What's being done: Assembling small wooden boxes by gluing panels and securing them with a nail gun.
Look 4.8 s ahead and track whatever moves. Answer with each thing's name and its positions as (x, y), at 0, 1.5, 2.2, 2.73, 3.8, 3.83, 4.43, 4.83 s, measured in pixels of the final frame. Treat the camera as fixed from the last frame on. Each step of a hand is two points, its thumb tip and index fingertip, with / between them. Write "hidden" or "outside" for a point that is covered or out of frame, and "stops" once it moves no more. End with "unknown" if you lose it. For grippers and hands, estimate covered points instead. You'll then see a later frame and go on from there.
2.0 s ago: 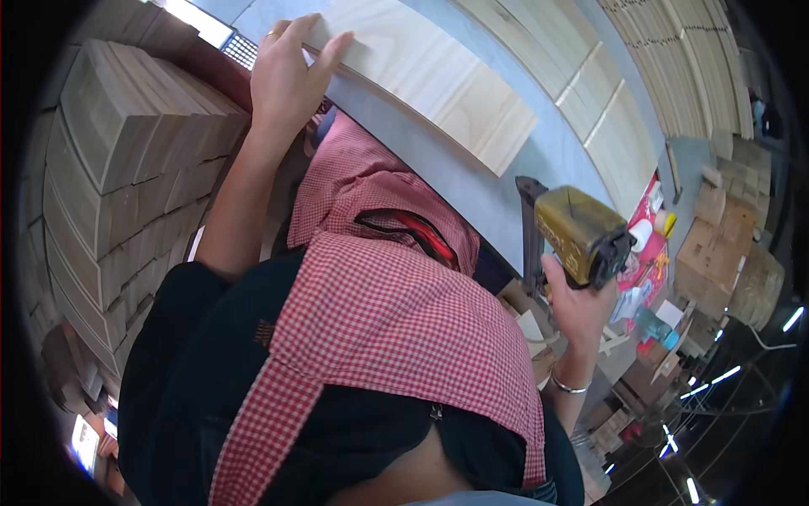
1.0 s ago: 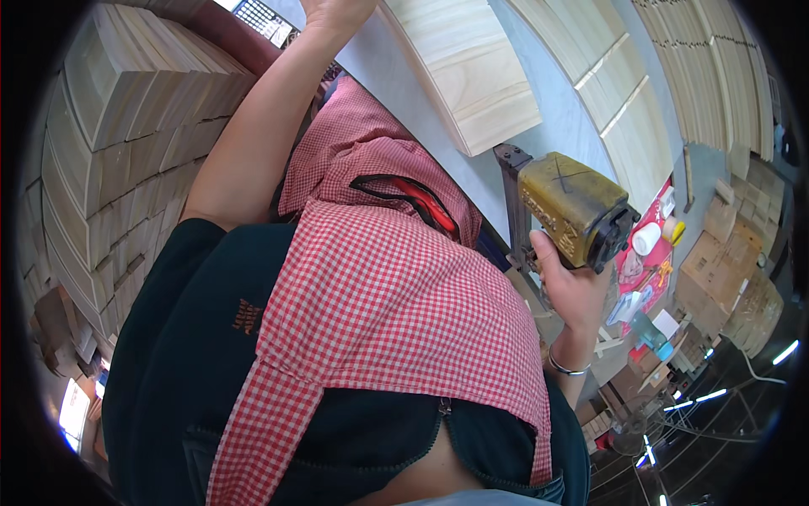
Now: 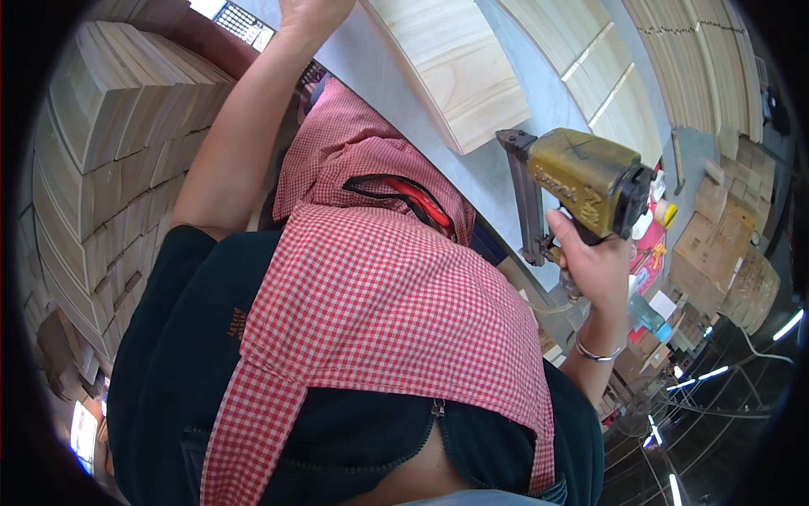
assembled wooden box: (449, 66) (453, 87) (499, 96) (509, 99) (473, 80) (472, 78) (480, 74) (477, 60)
yellow pneumatic nail gun: (582, 181) (615, 235) (587, 219) (582, 208) (539, 175) (524, 169) (489, 156) (480, 102)
left hand: (368, 9)/(389, 2) (522, 141)/(551, 98) (438, 90)/(479, 32) (448, 93)/(489, 38) (401, 110)/(425, 11) (397, 111)/(422, 16) (410, 106)/(431, 11) (412, 111)/(424, 11)
right hand: (550, 220)/(574, 197) (576, 249)/(587, 247) (550, 238)/(569, 229) (539, 235)/(556, 228) (511, 226)/(544, 201) (502, 222)/(536, 193) (463, 219)/(508, 190) (479, 178)/(528, 144)

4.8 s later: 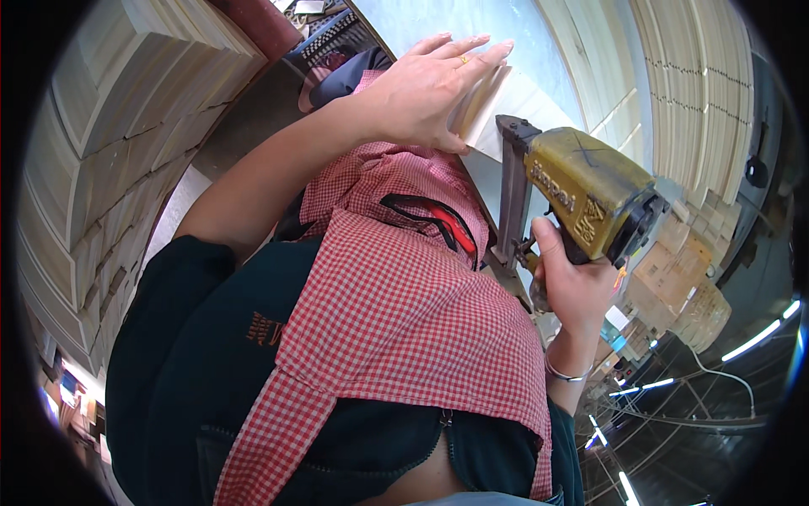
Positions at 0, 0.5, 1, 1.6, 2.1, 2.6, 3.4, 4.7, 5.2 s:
assembled wooden box: (537, 111) (536, 99) (536, 136) (541, 144) (547, 147) (538, 116) (497, 71) hidden (53, 305)
yellow pneumatic nail gun: (585, 192) (586, 171) (631, 254) (580, 296) stops
left hand: (461, 137)/(508, 52) (457, 134)/(498, 59) (434, 155)/(453, 156) (426, 136)/(446, 136) (447, 64)/(439, 46) (418, 7)/outside outside unknown
right hand: (535, 224)/(570, 201) (541, 209)/(565, 185) (607, 258)/(608, 258) (563, 301)/(568, 305) (584, 231)/(581, 225) (568, 223)/(567, 206) (477, 107)/(553, 68) (405, 149)/(398, 80) (405, 139)/(401, 88)

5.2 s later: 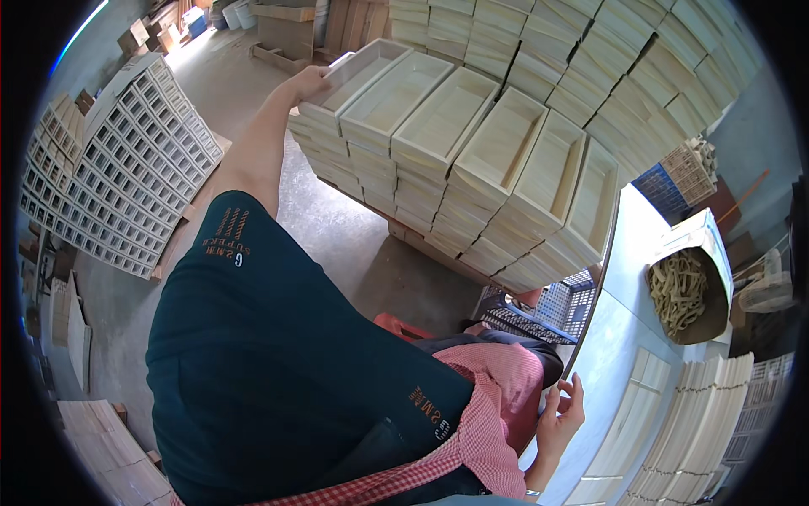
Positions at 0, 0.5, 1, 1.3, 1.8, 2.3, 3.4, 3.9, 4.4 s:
grooved folding wooden frame strip: (616, 430) (616, 430) (593, 454) (586, 447) (599, 456) (601, 460) (568, 457) (576, 460) (597, 453)
left hand: (325, 84)/(338, 78) (328, 84)/(333, 86) (528, 148)/(540, 125) (613, 364)/(641, 376) (622, 353)/(619, 353) (600, 379)/(603, 376) (574, 414)/(596, 402) (557, 409)/(597, 402) (550, 419)/(587, 413)
right hand: (555, 391)/(574, 374) (537, 400)/(555, 383) outside outside outside (543, 493)/(548, 490) (548, 455)/(547, 471) (564, 427)/(585, 414) (582, 416)/(597, 401)

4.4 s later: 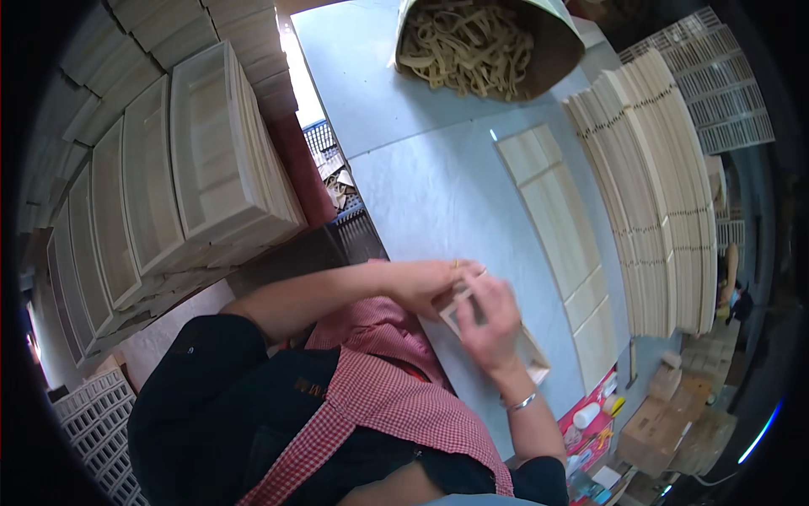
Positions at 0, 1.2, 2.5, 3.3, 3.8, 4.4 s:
grooved folding wooden frame strip: (512, 339) (489, 324) (492, 330) (490, 330) (490, 330) (502, 352)
tan rubber band: hidden (522, 246) (539, 381) (440, 279) (437, 281) hidden
left hand: (439, 319)/(478, 273) (429, 309)/(482, 250) (421, 293)/(474, 248) (441, 282)/(443, 282) (438, 280)/(440, 278) (438, 294)/(461, 272)
right hand: (462, 303)/(461, 279) (521, 258)/(522, 259) (530, 387)/(549, 369) (519, 388)/(535, 365) (521, 382)/(539, 367) (513, 401)/(549, 400)

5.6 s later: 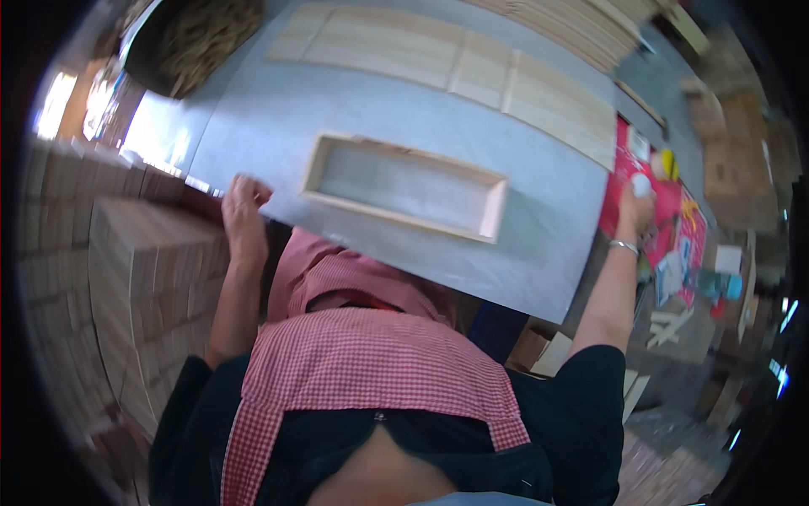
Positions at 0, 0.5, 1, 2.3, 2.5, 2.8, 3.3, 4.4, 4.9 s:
white glue bottle with red nozzle: (641, 187) (569, 169) (376, 207) (448, 167) (477, 179) (510, 194) (559, 224) (370, 225) (434, 246)
left hand: (245, 179)/(260, 193) (283, 190)/(288, 193) (280, 206)/(280, 196) (281, 207)/(281, 197) (281, 207)/(281, 198) (278, 206)/(277, 196) (276, 204)/(274, 194) (271, 210)/(270, 199) (273, 212)/(271, 197)
right hand: (632, 181)/(644, 195) (567, 185)/(592, 170) (376, 223)/(404, 172) (441, 178)/(476, 143) (469, 189)/(502, 157) (503, 202)/(537, 176) (552, 231)/(589, 216) (371, 242)/(406, 201) (429, 256)/(466, 226)

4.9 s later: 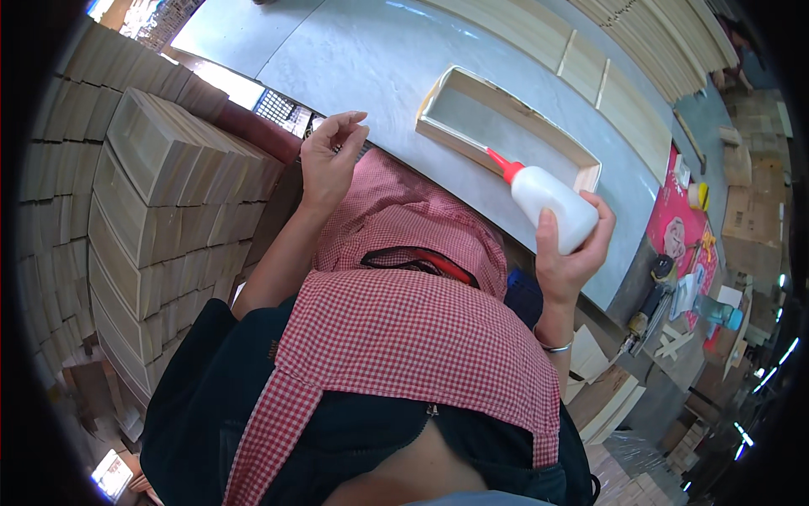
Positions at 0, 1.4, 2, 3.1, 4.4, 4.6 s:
grooved folding wooden frame strip: (508, 135) (510, 145) (497, 140) (501, 136) (482, 151) (480, 153)
white glue bottle with red nozzle: (550, 205) (665, 219) (671, 207) stops
flat wooden base panel: hidden hidden (596, 347) (606, 381) (502, 120) (497, 120)
left hand: (361, 134)/(362, 118) (399, 150)/(412, 75) (391, 122)/(399, 56) (407, 117)/(419, 51) (426, 116)/(423, 102) (424, 116)/(419, 101)
right hand: (541, 213)/(582, 193) (657, 224)/(667, 241) (669, 322)/(671, 330) (572, 364)/(578, 385) (550, 182)/(549, 118) (546, 182)/(545, 119)

